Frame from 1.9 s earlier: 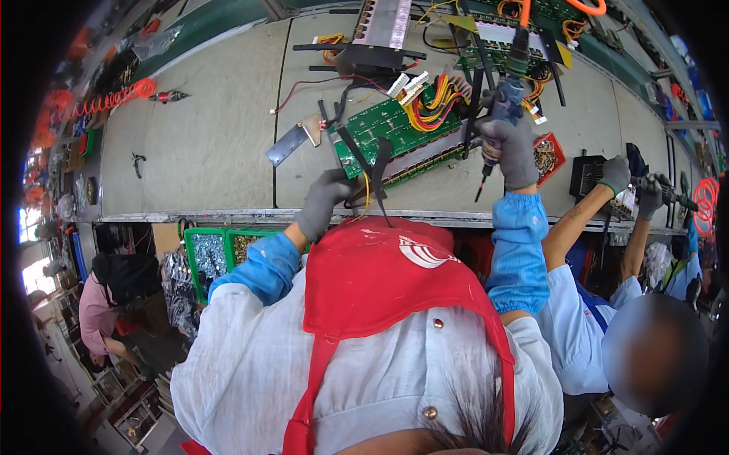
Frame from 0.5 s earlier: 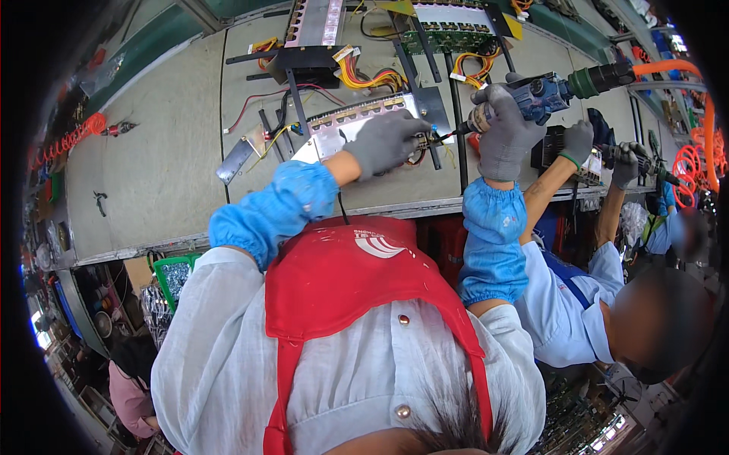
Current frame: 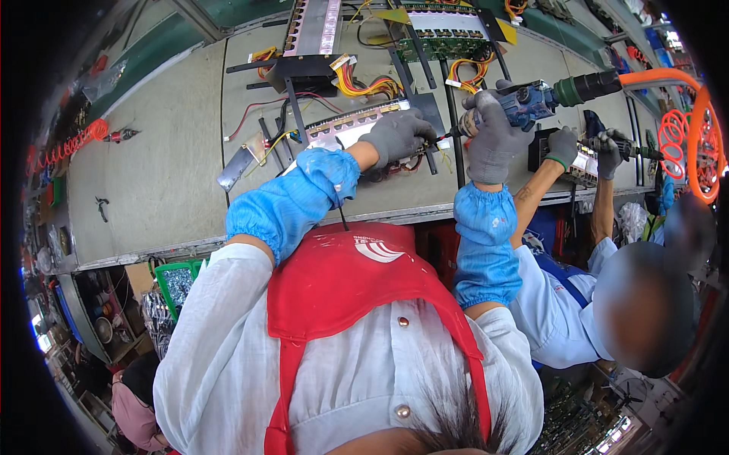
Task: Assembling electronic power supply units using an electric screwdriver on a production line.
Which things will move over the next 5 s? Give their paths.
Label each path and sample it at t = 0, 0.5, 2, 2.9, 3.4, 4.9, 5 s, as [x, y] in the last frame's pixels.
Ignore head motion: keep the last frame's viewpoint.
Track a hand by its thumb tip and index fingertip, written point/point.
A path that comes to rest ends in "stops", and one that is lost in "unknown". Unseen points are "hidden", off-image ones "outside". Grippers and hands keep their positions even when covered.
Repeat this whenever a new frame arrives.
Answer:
blue electric screwdriver: [524, 105] [500, 111] [575, 137] [555, 129] [543, 92] [490, 83] [489, 82]
left hand: [421, 143]/[432, 140] [422, 141]/[432, 139] [429, 141]/[436, 133] [402, 110]/[407, 101] [400, 125]/[401, 124] [415, 123]/[416, 111] [416, 123]/[418, 111]
right hand: [486, 97]/[497, 86] [452, 118]/[467, 91] [540, 122]/[553, 101] [516, 109]/[534, 91] [501, 78]/[509, 65] [444, 86]/[458, 63] [444, 85]/[458, 63]

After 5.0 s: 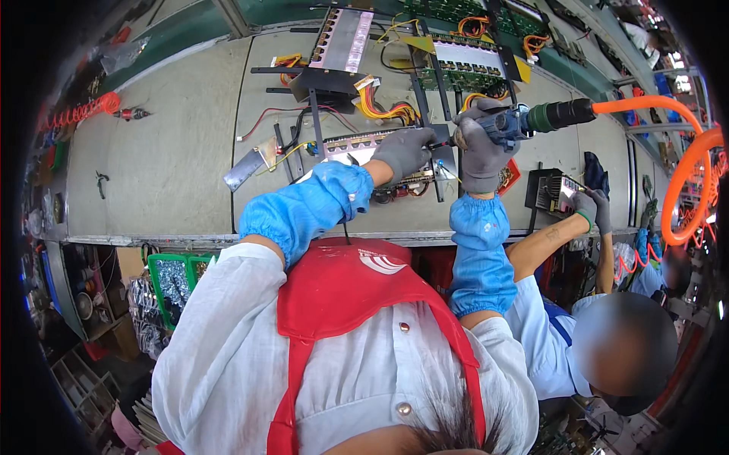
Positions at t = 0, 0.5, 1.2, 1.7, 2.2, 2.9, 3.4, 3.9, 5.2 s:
blue electric screwdriver: [507, 125] [514, 124] [584, 186] [442, 173] [450, 170] [479, 176] [526, 226] [531, 240] [562, 170]
long black bar: [426, 130] [426, 130] [426, 130] [426, 130] [426, 130] [426, 130] [427, 146] [424, 149] [287, 112]
dark flat plate: [443, 146] [443, 146] [443, 146] [443, 146] [429, 154] [244, 162] hidden hidden hidden
left hand: [429, 152]/[431, 140] [428, 150]/[434, 141] [418, 141]/[422, 137] [402, 137]/[408, 136] [405, 167]/[409, 162] [236, 164]/[237, 170] [443, 149]/[444, 139] [487, 147]/[487, 144] [297, 107]/[295, 100]
right hand: [464, 122]/[480, 102] [476, 119]/[487, 100] [555, 175]/[561, 161] [427, 195]/[425, 183] [435, 189]/[429, 189] [457, 194]/[452, 175] [500, 235]/[502, 218] [511, 241]/[518, 225] [528, 153]/[524, 136]

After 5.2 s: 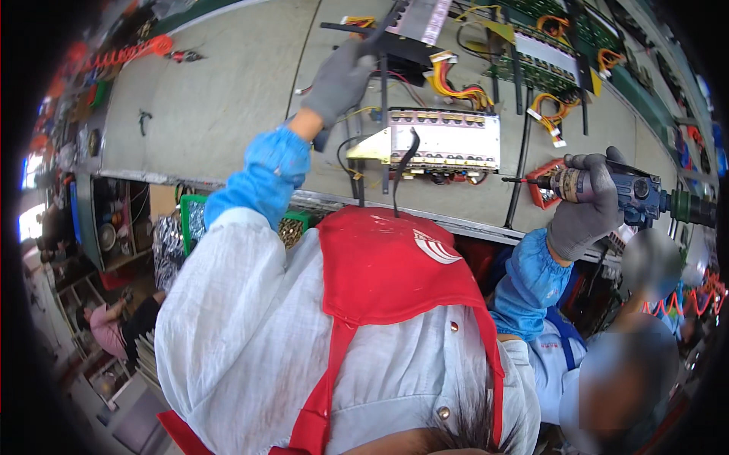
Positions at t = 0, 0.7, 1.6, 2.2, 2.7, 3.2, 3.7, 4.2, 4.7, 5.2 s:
blue electric screwdriver: [627, 193] [489, 86] [438, 94] [448, 77] [430, 77] [450, 74] [469, 107] [449, 120] [428, 127] [441, 117]
long black bar: [358, 71] [335, 133] stops
yellowish triangular metal plate: [371, 147] [375, 145] [388, 146] [388, 144] [390, 145] [389, 143] [387, 144] [386, 141] stops
left hand: [369, 68]/[367, 60] [366, 149]/[360, 135] [382, 138]/[383, 137] [386, 135]/[387, 137] [387, 133]/[388, 133] [387, 138]/[385, 124] [386, 135]/[384, 126] [380, 148]/[383, 143] [379, 141]/[384, 137] [381, 141]/[385, 135]
right hand: [600, 167]/[597, 149] [433, 84]/[450, 59] [393, 110]/[402, 68] [399, 89]/[412, 60] [386, 92]/[394, 65] [399, 86]/[413, 55] [416, 113]/[435, 80] [401, 132]/[413, 94] [382, 146]/[386, 112] [394, 134]/[401, 102]

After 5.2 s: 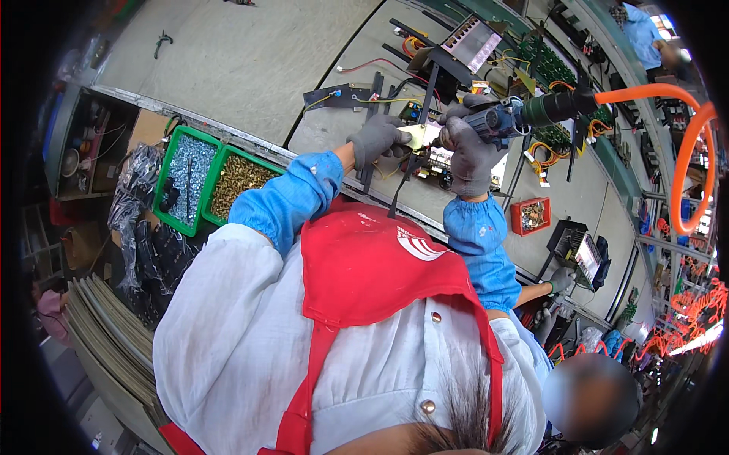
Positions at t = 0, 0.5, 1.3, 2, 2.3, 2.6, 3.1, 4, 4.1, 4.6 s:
blue electric screwdriver: [497, 121] [545, 132] [552, 139] [580, 147] [574, 151] [577, 171] [541, 112] [516, 94] [520, 94] [525, 94]
long black bar: [426, 108] [426, 108] [426, 108] [426, 108] [422, 111] [358, 97] [351, 106] stops
yellowish triangular metal plate: [415, 136] [414, 128] [390, 138] [395, 142] [395, 144] [396, 145] hidden hidden hidden hidden
left hand: [408, 136]/[409, 134] [412, 130]/[409, 128] [385, 126]/[379, 120] [398, 140]/[400, 148] [421, 136]/[406, 137] [360, 131]/[352, 137] [408, 130]/[405, 126] [428, 125]/[430, 116] stops
right hand: [454, 121]/[468, 99] [508, 121]/[521, 98] [516, 122]/[524, 102] [555, 129]/[545, 111] [548, 134]/[542, 120] [550, 152]/[559, 140] [509, 99]/[524, 86] [484, 89]/[494, 75] [487, 88]/[500, 74] [491, 83]/[506, 70]

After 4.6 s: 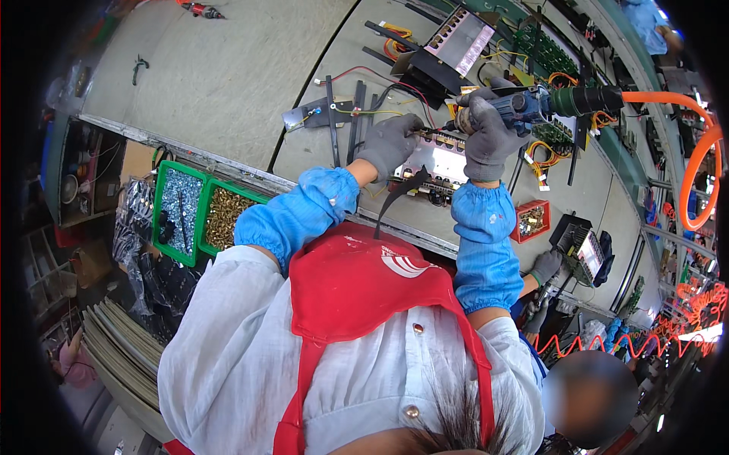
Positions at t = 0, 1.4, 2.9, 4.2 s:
blue electric screwdriver: [518, 109] [517, 107] [495, 89] [533, 119]
left hand: [415, 136]/[417, 126] [416, 137]/[416, 127] [412, 136]/[417, 125] [433, 134]/[432, 137]
right hand: [478, 99]/[496, 81] [477, 101]/[493, 79] [456, 85]/[470, 73] [498, 109]/[517, 95]

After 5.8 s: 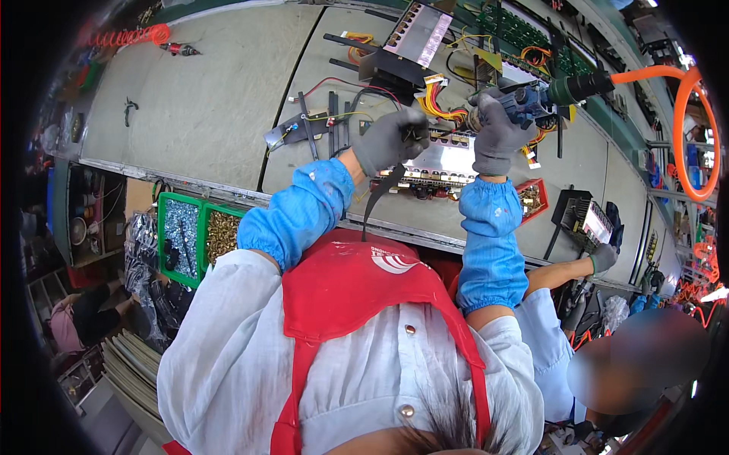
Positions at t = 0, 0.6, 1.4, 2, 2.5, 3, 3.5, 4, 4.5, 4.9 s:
blue electric screwdriver: [523, 102] [513, 98] [521, 101] [526, 102] [514, 85] [518, 78] [508, 78] [524, 94] [546, 110] [544, 109]
left hand: [420, 121]/[426, 124] [431, 144]/[430, 136] [429, 144]/[429, 136] [430, 143]/[429, 136] [431, 144]/[430, 135] [429, 145]/[429, 137] [430, 144]/[428, 137] [440, 139]/[432, 134] [438, 132]/[438, 134] [443, 122]/[444, 134]
right hand: [486, 97]/[501, 83] [475, 100]/[486, 81] [482, 97]/[495, 79] [485, 97]/[500, 79] [483, 95]/[482, 67] [480, 80]/[490, 69] [471, 84]/[481, 69] [482, 90]/[495, 74] [510, 101]/[523, 91] [512, 101]/[523, 89]

